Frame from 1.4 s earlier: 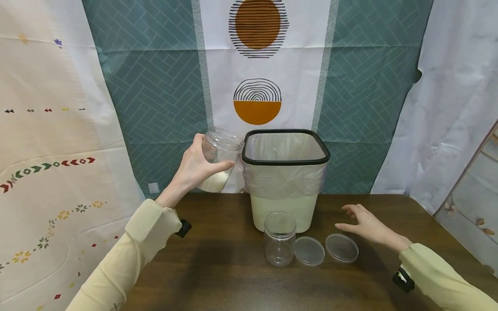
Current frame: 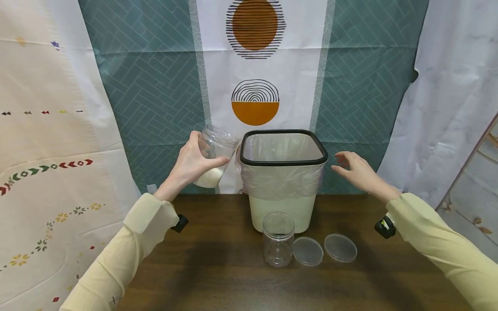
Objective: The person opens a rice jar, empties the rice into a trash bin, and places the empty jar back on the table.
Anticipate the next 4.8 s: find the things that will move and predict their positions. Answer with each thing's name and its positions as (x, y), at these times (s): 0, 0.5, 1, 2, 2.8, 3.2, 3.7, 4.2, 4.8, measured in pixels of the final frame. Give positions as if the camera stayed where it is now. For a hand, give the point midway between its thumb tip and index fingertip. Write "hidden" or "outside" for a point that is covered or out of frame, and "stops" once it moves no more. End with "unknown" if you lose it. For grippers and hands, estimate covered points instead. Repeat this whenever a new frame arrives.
clear plastic jar: (214, 157) (212, 154) (214, 151) (218, 148) (220, 147) (224, 143) (229, 141) (232, 137) (234, 134)
left hand: (214, 150) (212, 147) (215, 144) (219, 142) (221, 143) (224, 138) (229, 136) (234, 136) (237, 132)
right hand: (333, 161) (331, 146) (320, 140) (313, 142) stops

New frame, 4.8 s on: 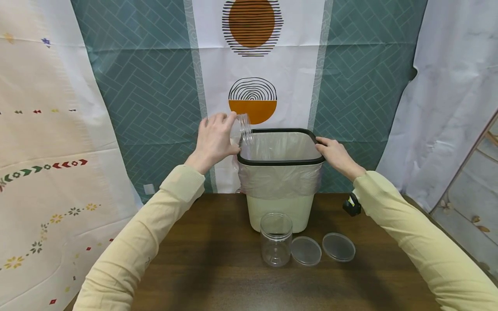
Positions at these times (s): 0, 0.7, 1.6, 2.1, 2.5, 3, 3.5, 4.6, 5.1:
clear plastic jar: (231, 133) (236, 131) (248, 127) (254, 125) (256, 126) (255, 126) (259, 131) (258, 125) (254, 121)
left hand: (234, 132) (239, 131) (252, 128) (262, 129) (263, 134) (264, 130) (270, 134) (258, 123) (255, 124)

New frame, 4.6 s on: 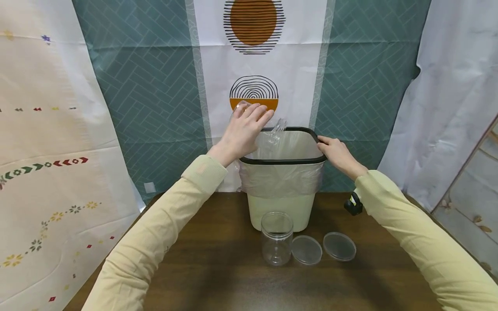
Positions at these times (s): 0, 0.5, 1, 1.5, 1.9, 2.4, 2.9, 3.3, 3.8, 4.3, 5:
clear plastic jar: (259, 124) (255, 120) (245, 117) (227, 124) (217, 134) (216, 153) (216, 172) (221, 186) (227, 199) (232, 213) (239, 228)
left hand: (260, 122) (256, 122) (246, 117) (225, 122) (214, 129) (213, 150) (212, 170) (217, 184) (224, 194) (229, 209) (237, 226)

